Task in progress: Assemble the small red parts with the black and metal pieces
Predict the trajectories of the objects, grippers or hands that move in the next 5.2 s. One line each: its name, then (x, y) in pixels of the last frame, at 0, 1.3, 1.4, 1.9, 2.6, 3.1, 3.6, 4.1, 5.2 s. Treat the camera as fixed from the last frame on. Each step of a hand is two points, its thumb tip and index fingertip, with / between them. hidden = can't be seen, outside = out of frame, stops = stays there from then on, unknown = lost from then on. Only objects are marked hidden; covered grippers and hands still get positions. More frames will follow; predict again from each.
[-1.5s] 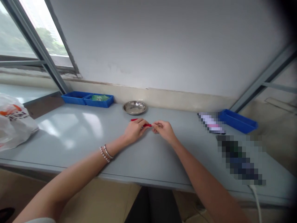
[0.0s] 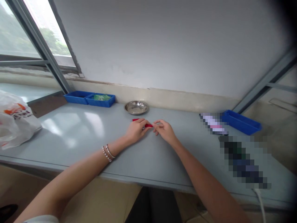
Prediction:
red pen: (148, 125) (150, 124) (150, 124) (148, 123) (133, 117) (135, 117) hidden hidden hidden
black pen: hidden hidden hidden hidden (138, 129) (138, 129) (138, 129) (138, 129) (150, 126)
left hand: (150, 127)/(149, 127) (149, 123)/(146, 129) (150, 123)/(147, 128) (149, 124)/(147, 123) (134, 117)/(133, 118) (133, 118)/(135, 118) (137, 121)/(138, 121) (138, 131)/(139, 130) (151, 128)/(150, 129)
right hand: (152, 124)/(154, 126) (154, 125)/(154, 127) (155, 125)/(154, 127) (153, 124)/(155, 124) (156, 121)/(157, 118) (154, 124)/(154, 124) (154, 127)/(153, 126) (153, 129)/(151, 131) (153, 125)/(156, 126)

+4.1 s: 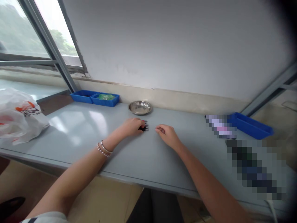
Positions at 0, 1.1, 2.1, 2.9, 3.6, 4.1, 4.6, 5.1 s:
black pen: (142, 129) (154, 127) (154, 127) (138, 117) stops
black pen: (141, 128) (141, 128) (141, 128) (141, 128) (148, 128) (152, 125) stops
small metal pen tip: hidden hidden (160, 126) (168, 125) (176, 127) stops
left hand: (141, 131)/(142, 130) (155, 128)/(154, 130) (154, 127)/(154, 131) (140, 119)/(141, 118) (146, 121)/(145, 121) (152, 125)/(152, 125) stops
right hand: (157, 130)/(155, 132) (157, 125)/(160, 127) (158, 126)/(161, 127) (167, 127)/(166, 124) (152, 129)/(151, 129) (155, 119)/(158, 130) (156, 119)/(158, 127) (154, 120)/(159, 125)

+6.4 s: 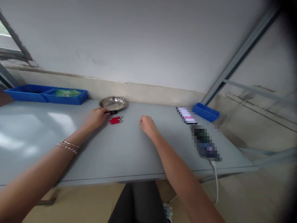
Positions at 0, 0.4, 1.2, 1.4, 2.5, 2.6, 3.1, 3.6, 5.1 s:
left hand: (109, 114)/(109, 114) (113, 115)/(113, 115) (114, 115)/(113, 115) stops
right hand: (141, 122)/(138, 122) (198, 136)/(193, 136) (220, 155)/(214, 151) (219, 157)/(211, 153) (220, 155)/(212, 151) (220, 156)/(212, 152) (219, 153)/(211, 148) (222, 152)/(213, 147) (221, 154)/(213, 151)

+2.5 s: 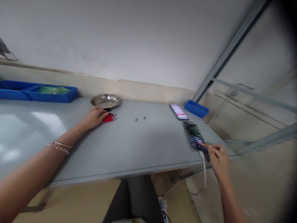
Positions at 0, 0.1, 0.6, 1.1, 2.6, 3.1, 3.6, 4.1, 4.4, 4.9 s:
left hand: (108, 113)/(107, 114) (109, 113)/(107, 114) (108, 114)/(108, 114) (108, 114)/(107, 114) (109, 114)/(108, 114) (111, 116)/(110, 114) (112, 117)/(111, 115) stops
right hand: (208, 147)/(202, 144) (208, 148)/(201, 145) (207, 145)/(200, 141) (209, 144)/(202, 141) (209, 146)/(202, 144) (208, 141)/(203, 138) (209, 140)/(203, 138) (210, 143)/(203, 140) (207, 143)/(200, 140) (211, 144)/(201, 141)

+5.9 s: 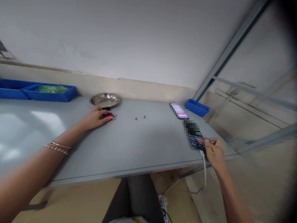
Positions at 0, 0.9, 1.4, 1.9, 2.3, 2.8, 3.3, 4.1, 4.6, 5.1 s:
right hand: (206, 142)/(198, 139) (200, 139)/(193, 136) (211, 144)/(203, 142) (207, 144)/(200, 140) (203, 142)/(196, 137) (205, 139)/(198, 136) (210, 138)/(203, 137) (205, 142)/(201, 138) unknown

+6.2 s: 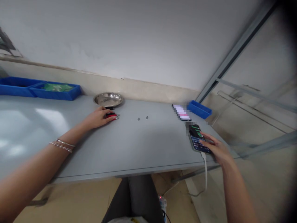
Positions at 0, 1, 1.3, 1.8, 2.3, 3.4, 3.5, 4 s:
right hand: (199, 139)/(199, 133) (205, 143)/(204, 136) (206, 143)/(204, 137) (206, 144)/(205, 137) (210, 142)/(202, 140) (205, 146)/(196, 142) (205, 146)/(196, 142) (214, 145)/(204, 142)

